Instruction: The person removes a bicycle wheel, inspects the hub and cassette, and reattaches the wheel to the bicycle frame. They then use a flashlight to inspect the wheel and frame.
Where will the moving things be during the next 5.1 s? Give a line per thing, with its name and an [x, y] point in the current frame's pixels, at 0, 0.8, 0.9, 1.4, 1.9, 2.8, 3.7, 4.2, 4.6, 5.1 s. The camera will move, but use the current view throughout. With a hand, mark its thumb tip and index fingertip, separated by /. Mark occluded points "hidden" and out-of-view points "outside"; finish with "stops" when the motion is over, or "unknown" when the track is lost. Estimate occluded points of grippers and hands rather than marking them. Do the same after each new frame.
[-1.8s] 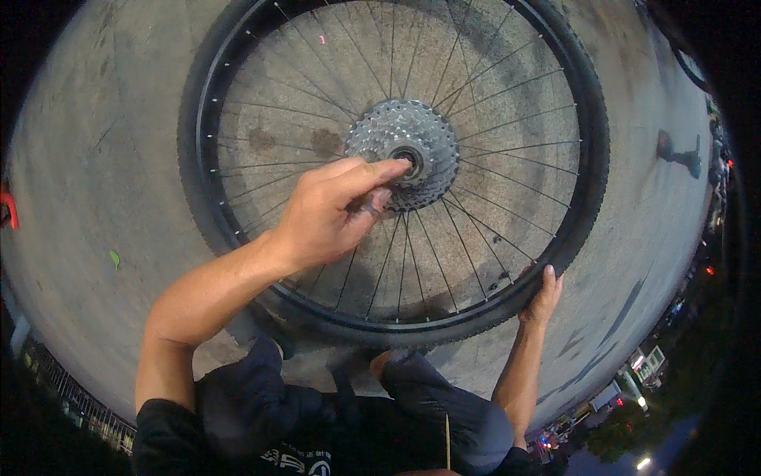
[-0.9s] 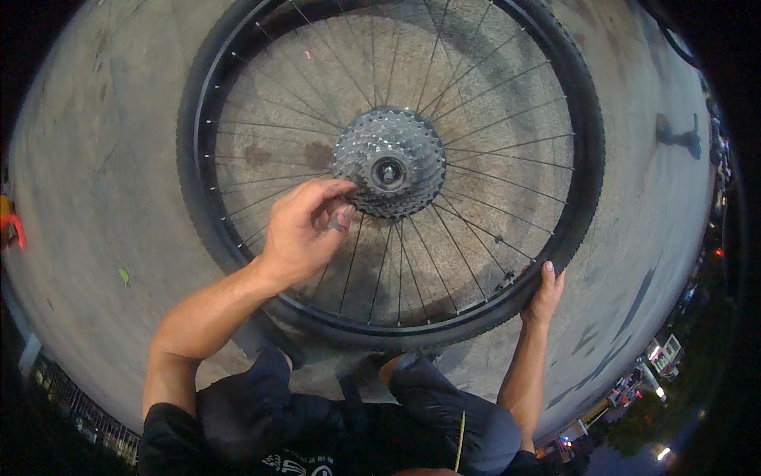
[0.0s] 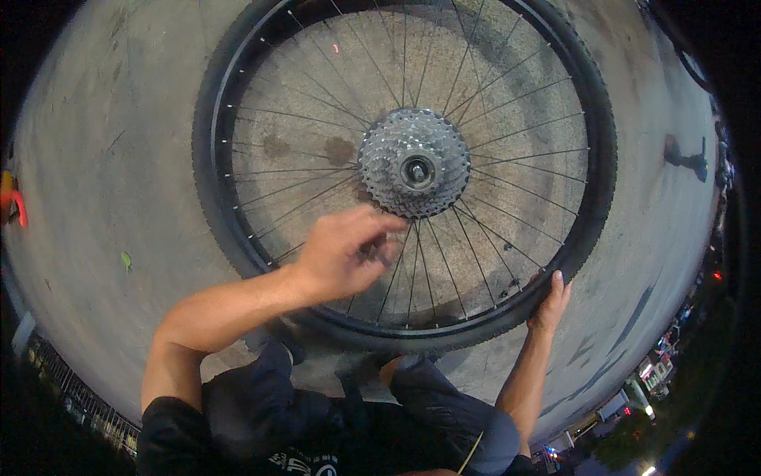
left hand: [390, 248]/[399, 228] [388, 321]/[405, 299] [387, 320]/[403, 299] [389, 317]/[405, 295] [389, 316]/[405, 295] [386, 317]/[399, 296] [379, 321]/[400, 296] [362, 293]/[378, 266] [222, 149]/[192, 124] [198, 160]/[181, 145]

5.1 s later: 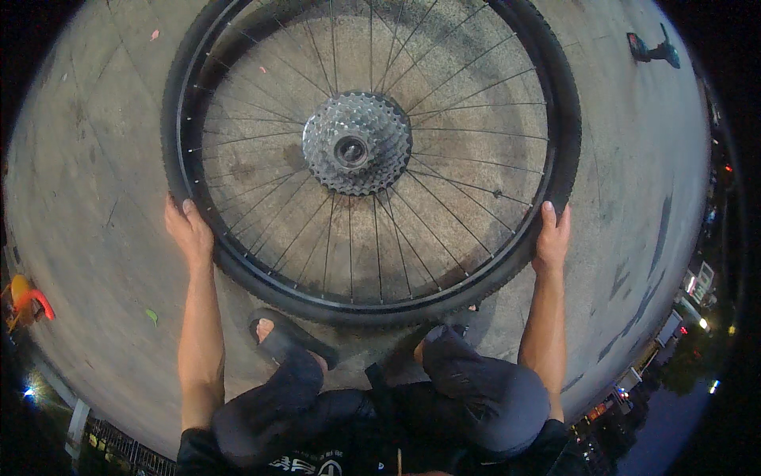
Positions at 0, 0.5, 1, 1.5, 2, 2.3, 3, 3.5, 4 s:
loose bicycle wheel with black tire and silver cassette: [361, 142] [361, 140] [361, 142] [364, 139] [372, 138] [377, 136] stops
right hand: [546, 202]/[548, 193] [548, 202]/[549, 194] [550, 208]/[550, 200] [567, 203]/[554, 200] [579, 208]/[563, 205] [585, 211]/[567, 208] [578, 208]/[567, 208] stops

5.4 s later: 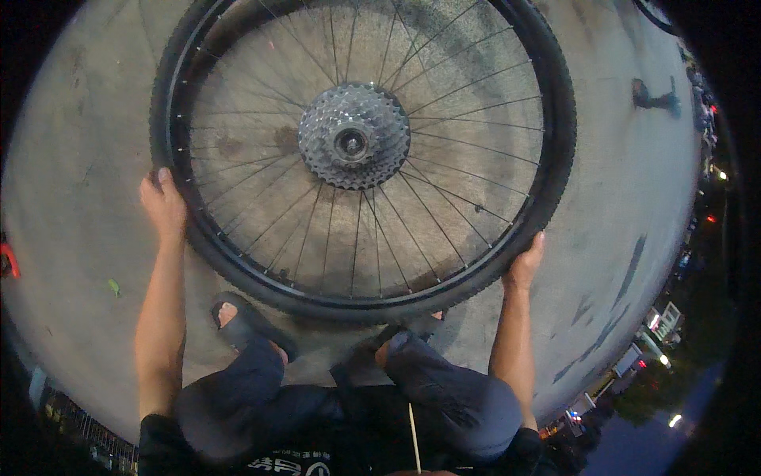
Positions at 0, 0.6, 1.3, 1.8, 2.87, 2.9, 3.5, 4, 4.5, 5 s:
loose bicycle wheel with black tire and silver cassette: [357, 136] [361, 137] [362, 137] [361, 136] [354, 137] [355, 137] [359, 140] [380, 144] [409, 136] [370, 145]
left hand: [164, 169]/[155, 173] [161, 171]/[155, 180] [160, 169]/[146, 171] [163, 167]/[150, 167] [165, 166]/[150, 167] [165, 166]/[150, 168] [167, 165]/[153, 166] [171, 163]/[159, 162] [194, 159]/[171, 157] [184, 163]/[166, 160]
right hand: [536, 234]/[526, 222] [534, 237]/[524, 220] [538, 236]/[508, 223] [538, 235]/[509, 223] [537, 229]/[509, 219] [537, 229]/[509, 219] [532, 230]/[510, 219] [535, 237]/[521, 204] [552, 238]/[543, 204] [504, 207]/[490, 188]

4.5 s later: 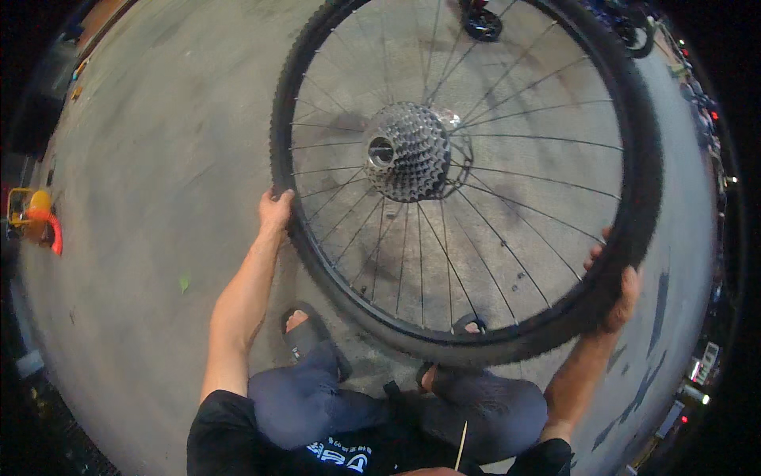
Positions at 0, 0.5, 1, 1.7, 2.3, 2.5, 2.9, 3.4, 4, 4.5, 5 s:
loose bicycle wheel with black tire and silver cassette: [428, 152] [416, 174] [395, 168] [413, 163] stops
left hand: [290, 191]/[275, 189] [284, 194]/[272, 192] [273, 207]/[265, 202] [214, 358]/[209, 356] unknown
right hand: [630, 269]/[621, 229] [580, 243]/[568, 225] [577, 253]/[566, 229] outside unknown

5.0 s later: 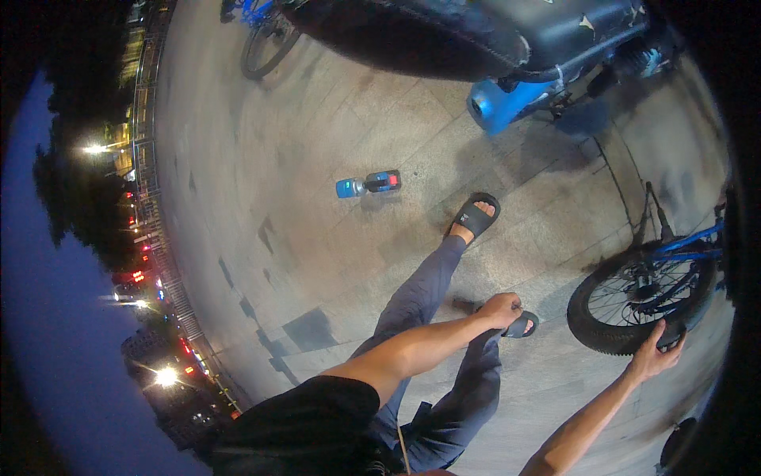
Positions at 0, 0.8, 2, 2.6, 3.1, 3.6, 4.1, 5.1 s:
left hand: [520, 311]/[518, 305] [566, 256]/[569, 249] [556, 283]/[562, 279] [550, 283]/[557, 279] [545, 292]/[551, 288] [551, 285]/[556, 282] [564, 279]/[570, 275] [694, 271]/[702, 250]
right hand: [666, 320]/[685, 327] [658, 342]/[685, 354] [666, 359]/[684, 365] [670, 353]/[687, 366] [671, 348]/[689, 365] [663, 336]/[681, 364] [661, 327]/[676, 380] [651, 334]/[681, 353]

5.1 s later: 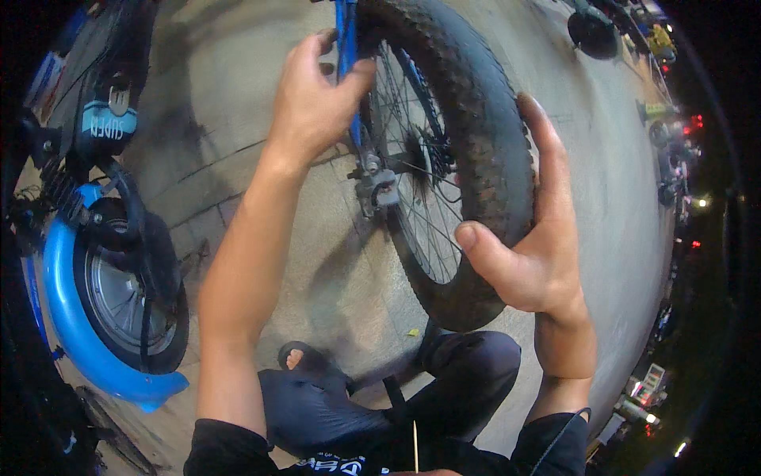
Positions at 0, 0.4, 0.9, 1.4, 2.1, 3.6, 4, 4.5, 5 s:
left hand: [361, 65]/[330, 42] [344, 186]/[336, 178] [329, 226]/[327, 213] [341, 251]/[333, 230] [248, 228]/[197, 221] [260, 237]/[205, 219] stops
right hand: [463, 228]/[524, 104] [481, 271]/[542, 154] [459, 351]/[537, 255] [512, 366]/[473, 344] [469, 388]/[491, 337] [458, 396]/[482, 334] [446, 405]/[473, 351] [441, 398]/[469, 349] [480, 380]/[516, 333]

